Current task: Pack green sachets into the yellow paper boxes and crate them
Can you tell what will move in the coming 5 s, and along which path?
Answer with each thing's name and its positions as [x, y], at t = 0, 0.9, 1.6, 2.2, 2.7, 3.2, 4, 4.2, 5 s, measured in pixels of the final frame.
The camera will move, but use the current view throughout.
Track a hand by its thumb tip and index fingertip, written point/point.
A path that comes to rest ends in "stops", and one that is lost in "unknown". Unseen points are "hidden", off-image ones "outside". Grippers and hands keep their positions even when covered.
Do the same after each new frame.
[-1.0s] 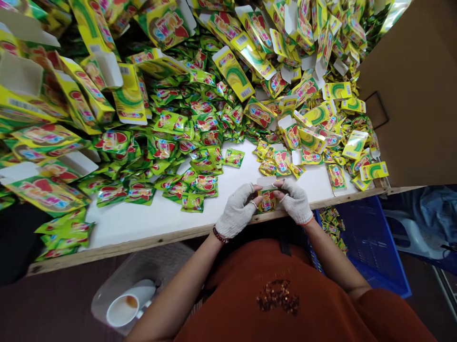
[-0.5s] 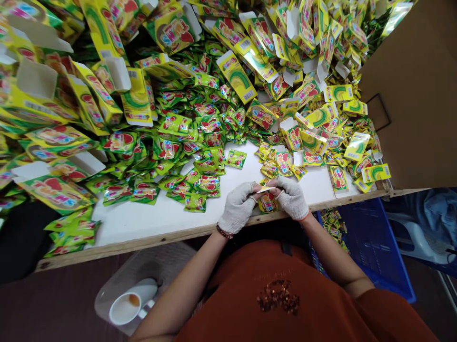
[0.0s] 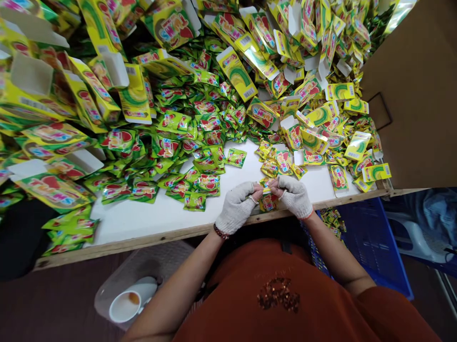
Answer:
yellow paper box: [267, 191] [369, 237] hidden hidden hidden hidden hidden hidden hidden
yellow paper box: hidden [300, 172] [272, 177] [275, 165] [266, 166] [255, 171] [268, 187] [272, 186] hidden
yellow paper box: [283, 162] [283, 162] [283, 162] [283, 162] [283, 162] [286, 169] [272, 169] stops
left hand: [261, 193]/[263, 192] [242, 158]/[247, 158] [264, 181]/[256, 182] [269, 176]/[266, 172] [273, 173]/[267, 159] [258, 172]/[253, 161] [259, 193]/[261, 178] [261, 193]/[264, 178] [271, 197]/[271, 174]
right hand: [272, 189]/[270, 192] [298, 173]/[300, 170] [274, 180]/[276, 181] [286, 159]/[286, 157] [285, 135]/[288, 134] [288, 172]/[286, 171] [280, 183]/[275, 177] [277, 184]/[272, 181] [270, 201]/[268, 205]

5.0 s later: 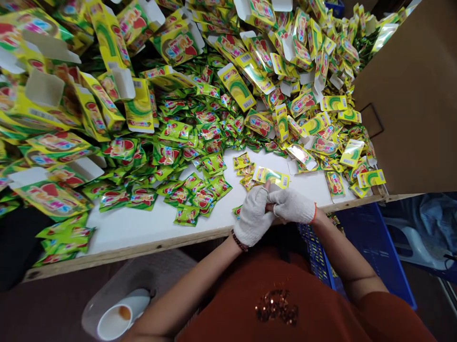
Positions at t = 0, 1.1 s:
left hand: [269, 203]/[269, 181] [255, 199]/[257, 194]
right hand: [268, 207]/[266, 211] [261, 196]/[259, 195]

